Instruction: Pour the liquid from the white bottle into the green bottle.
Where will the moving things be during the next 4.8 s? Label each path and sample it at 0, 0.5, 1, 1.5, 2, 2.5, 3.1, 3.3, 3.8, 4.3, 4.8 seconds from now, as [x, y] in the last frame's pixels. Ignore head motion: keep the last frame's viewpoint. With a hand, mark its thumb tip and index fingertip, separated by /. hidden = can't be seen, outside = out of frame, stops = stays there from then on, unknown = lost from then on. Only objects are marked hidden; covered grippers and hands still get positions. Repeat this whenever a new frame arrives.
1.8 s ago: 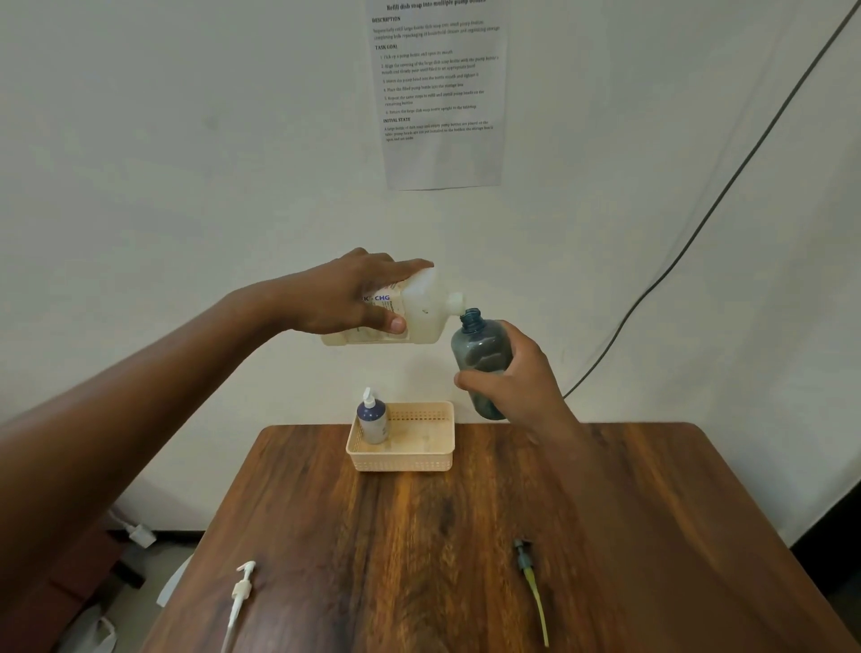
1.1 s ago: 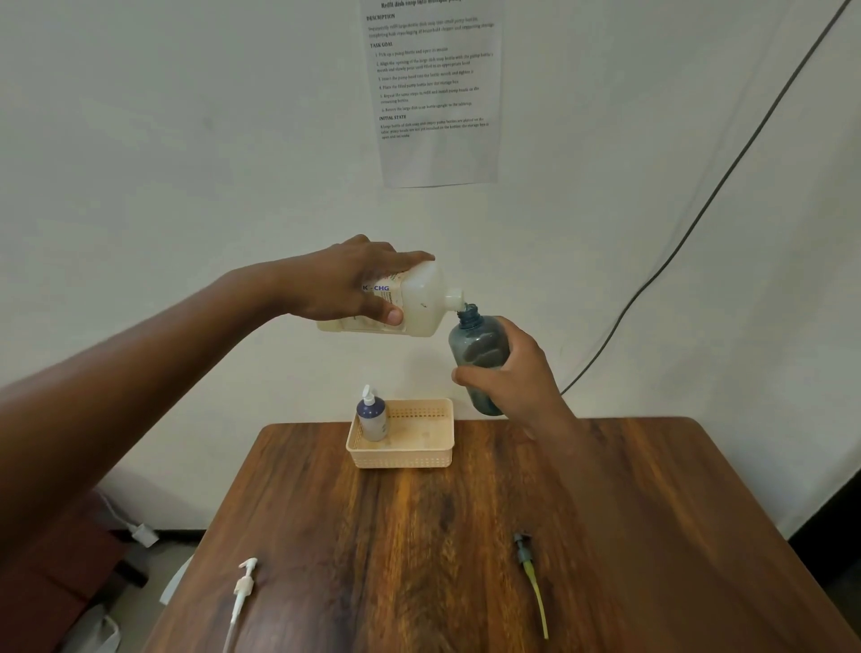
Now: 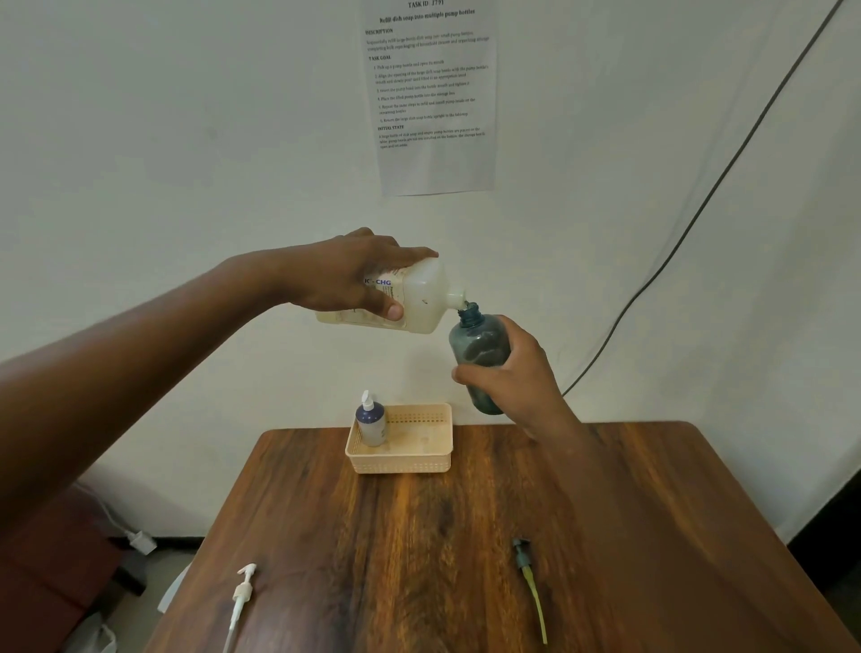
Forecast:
translucent white bottle: [390, 296] [391, 293] [389, 292] [386, 290] [387, 287] [384, 284] [384, 280] [385, 276] [382, 275] stops
left hand: [406, 309]/[433, 248] [407, 307]/[435, 247] [404, 308]/[435, 249] [404, 307]/[435, 250] [403, 304]/[435, 248] [403, 307]/[437, 244] [398, 298]/[438, 239] [402, 297]/[440, 238] [397, 295]/[438, 238] [390, 294]/[433, 235] [389, 292]/[436, 237]

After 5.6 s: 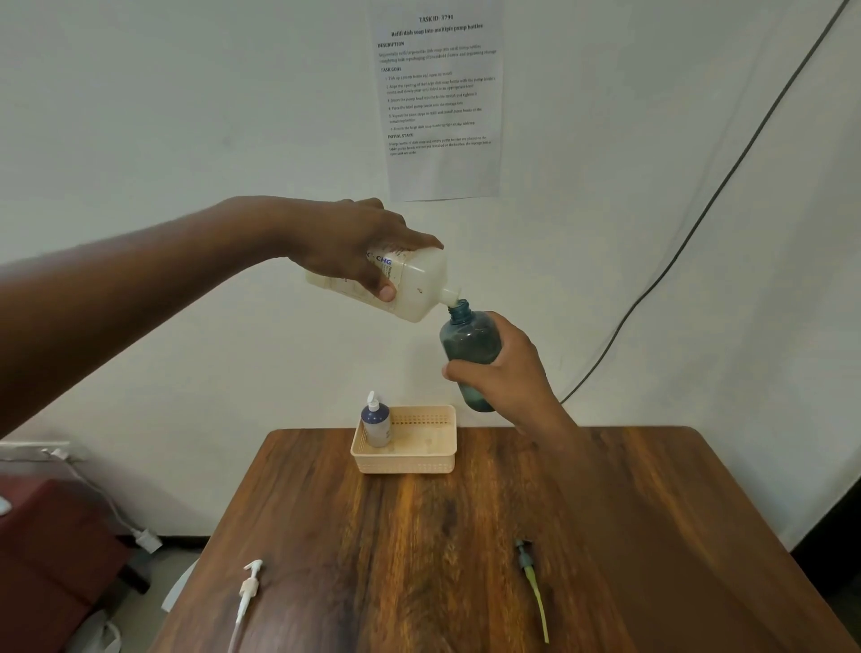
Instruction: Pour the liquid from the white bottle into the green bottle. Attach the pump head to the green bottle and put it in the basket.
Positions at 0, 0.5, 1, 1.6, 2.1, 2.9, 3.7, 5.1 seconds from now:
translucent white bottle: [385, 273] [379, 274] [365, 304] [305, 453] [286, 545] [285, 572] [293, 577] [293, 577]
green bottle: [472, 355] [468, 351] [450, 337] [398, 408] [373, 448] [404, 456] [567, 476] [507, 349]
green pump head with yellow tube: [529, 572] [529, 572] [529, 572] [529, 572] [529, 572] [529, 572] [529, 572] [433, 317]
left hand: [394, 290]/[444, 239] [392, 292]/[430, 238] [379, 315]/[385, 257] [311, 472]/[301, 418] [284, 564]/[282, 535] [292, 583]/[268, 516] [515, 507]/[485, 481] [438, 306]/[433, 273]
right hand: [444, 368]/[465, 317] [436, 359]/[464, 309] [416, 343]/[446, 299] [365, 418]/[392, 381] [342, 459]/[371, 414] [375, 466]/[402, 427] [536, 479]/[566, 449] [475, 352]/[499, 314]

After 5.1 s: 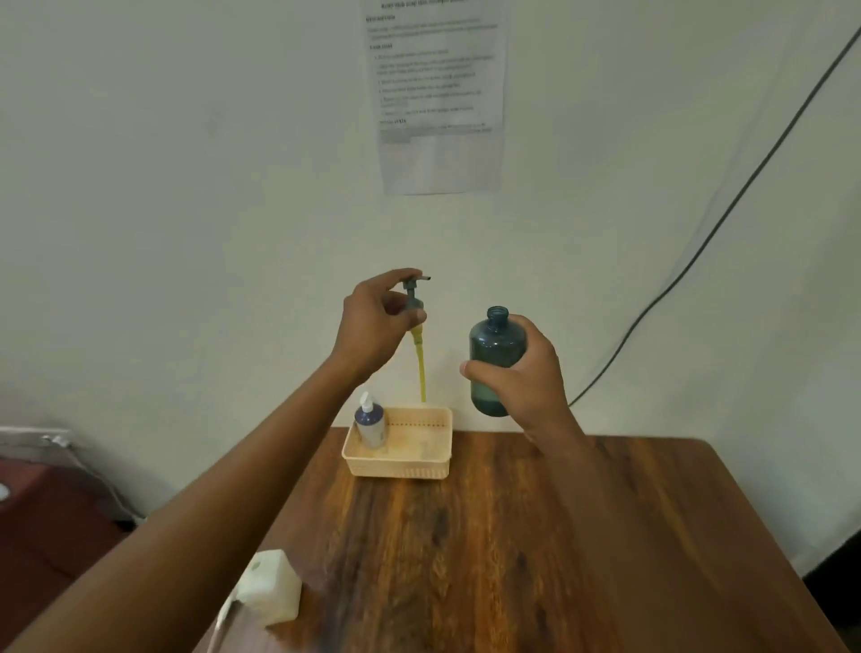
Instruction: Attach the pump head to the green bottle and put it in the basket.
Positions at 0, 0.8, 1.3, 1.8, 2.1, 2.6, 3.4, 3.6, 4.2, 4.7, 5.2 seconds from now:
green bottle: [496, 362] [473, 367] [482, 360] [491, 353] [490, 353] [490, 356] [482, 347] [478, 345] [476, 344] [471, 341] [463, 351]
green pump head with yellow tube: [416, 324] [442, 189] [471, 235] [487, 276] [486, 275] [488, 280] [483, 266] [476, 255] [475, 263] [473, 259] [466, 265]
left hand: [422, 311]/[418, 275] [445, 177]/[434, 105] [480, 223]/[473, 161] [495, 295]/[488, 231] [506, 288]/[463, 216] [483, 294]/[474, 223] [476, 277]/[460, 203] [493, 279]/[457, 196] [469, 279]/[450, 199] [470, 275]/[453, 207] [465, 282]/[448, 201]
right hand: [460, 365]/[489, 322] [435, 375]/[469, 318] [445, 364]/[476, 314] [451, 350]/[485, 306] [448, 348]/[486, 302] [450, 348]/[486, 302] [442, 338]/[478, 293] [434, 335]/[475, 288] [436, 336]/[471, 291] [428, 331]/[465, 286] [420, 338]/[453, 295]

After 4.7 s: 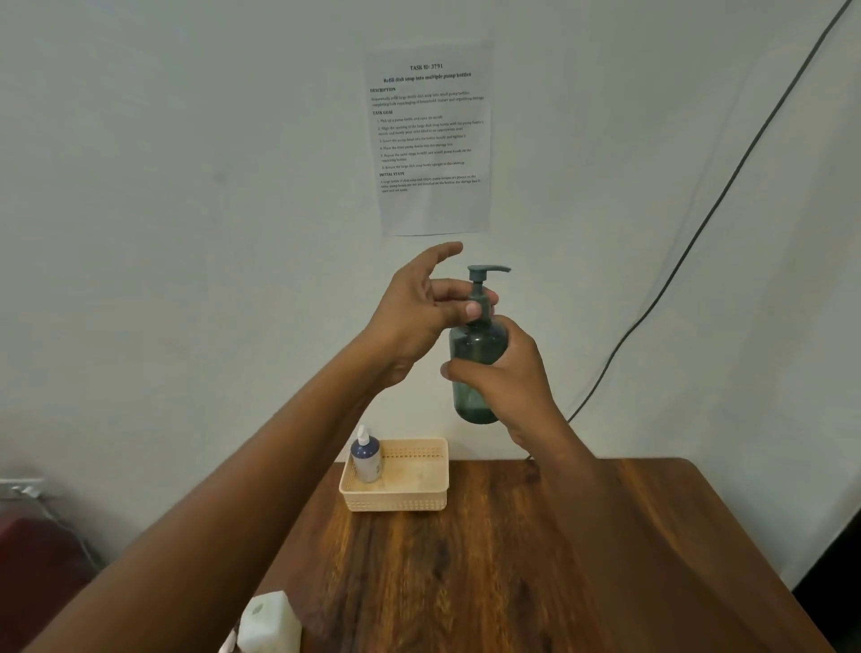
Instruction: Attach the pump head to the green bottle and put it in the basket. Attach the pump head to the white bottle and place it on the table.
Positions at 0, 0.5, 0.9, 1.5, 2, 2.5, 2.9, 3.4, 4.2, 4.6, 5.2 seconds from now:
green bottle: [479, 369] [473, 378] [467, 373] [467, 378] [426, 389] [392, 405] [394, 424] [394, 454] stops
green pump head with yellow tube: [479, 296] [474, 301] [465, 292] [463, 293] [416, 326] [388, 361] [394, 397] [393, 437] stops
left hand: [478, 310]/[459, 251] [474, 316]/[455, 246] [484, 312]/[437, 235] [475, 315]/[451, 254] [428, 341]/[402, 295] [372, 400]/[341, 364] [364, 440]/[337, 413] [366, 465]/[355, 447] [329, 483]/[299, 456] [266, 513]/[244, 495] [204, 593]/[197, 579]
right hand: [440, 360]/[471, 319] [434, 367]/[460, 328] [425, 363]/[457, 325] [439, 383]/[439, 336] [393, 393]/[418, 349] [374, 409]/[388, 373] [381, 430]/[392, 398] [387, 463]/[393, 439] [370, 465]/[400, 430] [300, 536]/[332, 471] outside/[267, 579]

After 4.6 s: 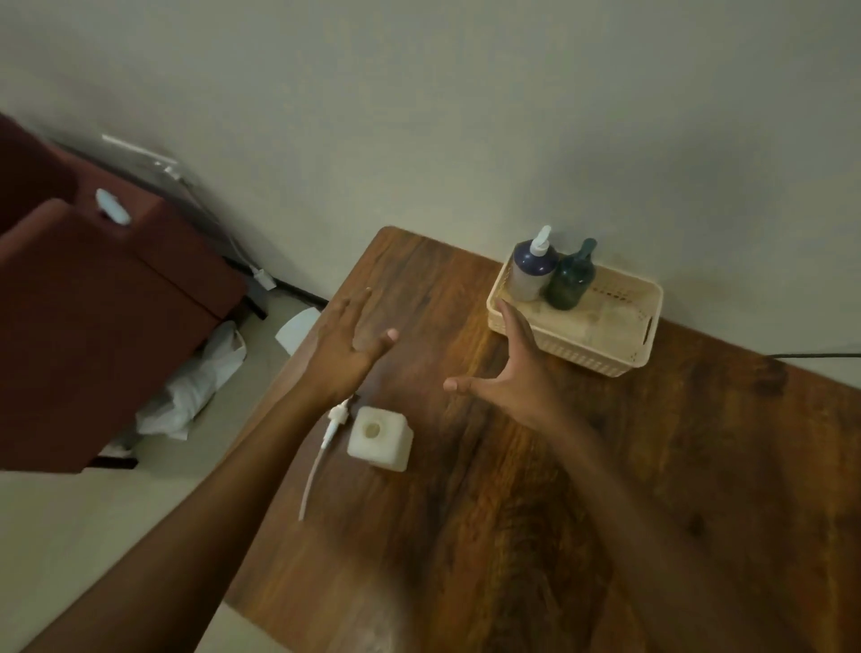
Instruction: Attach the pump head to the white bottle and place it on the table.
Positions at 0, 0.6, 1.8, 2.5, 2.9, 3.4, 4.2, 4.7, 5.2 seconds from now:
translucent white bottle: [381, 439] [378, 439] [461, 461] outside outside outside hidden hidden hidden
white pump head with tube: [331, 429] [331, 429] [374, 434] hidden hidden hidden hidden hidden hidden
left hand: [397, 325]/[370, 283] [317, 382]/[311, 356] [390, 410]/[396, 375] unknown
right hand: [440, 381]/[498, 294] [354, 475]/[386, 388] [433, 486]/[471, 416] outside outside unknown

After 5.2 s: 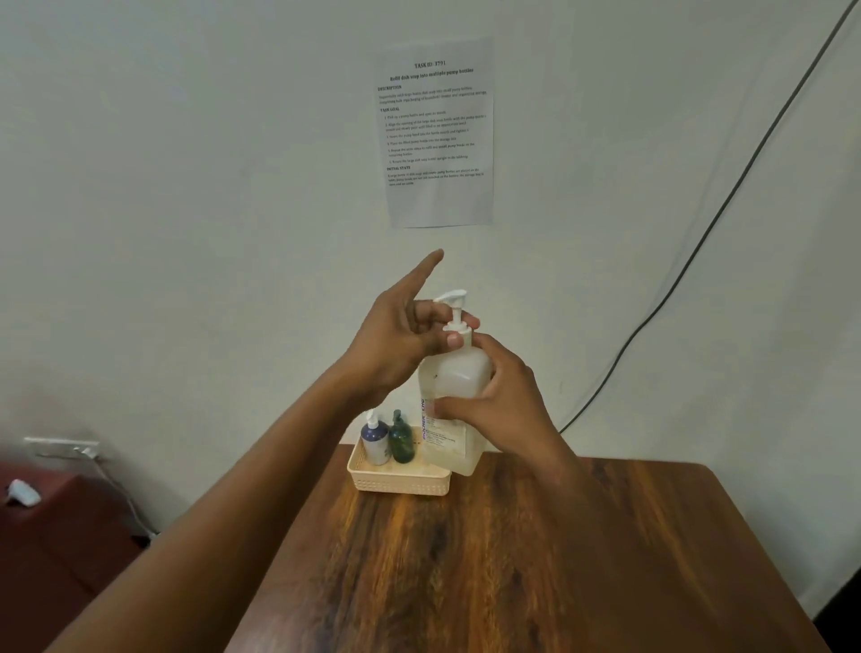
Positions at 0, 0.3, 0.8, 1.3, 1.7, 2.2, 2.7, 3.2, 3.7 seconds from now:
translucent white bottle: [455, 407] [457, 394] [464, 392] [469, 392] [461, 411] [450, 401] [448, 398] [476, 415] [494, 430]
white pump head with tube: [456, 319] [450, 298] [464, 294] [467, 297] [461, 321] [450, 324] [458, 349] [487, 384] [502, 407]
left hand: [461, 338]/[440, 255] [478, 317]/[439, 239] [472, 307]/[449, 246] [487, 317]/[450, 245] [463, 339]/[454, 270] [436, 335]/[423, 287] [379, 368]/[369, 340] [414, 401]/[407, 375] [438, 421]/[433, 399]
right hand: [425, 399]/[456, 336] [426, 388]/[458, 324] [433, 386]/[463, 319] [438, 382]/[467, 320] [442, 408]/[446, 346] [434, 404]/[438, 347] [443, 406]/[445, 367] [474, 423]/[478, 390] [495, 441]/[494, 419]

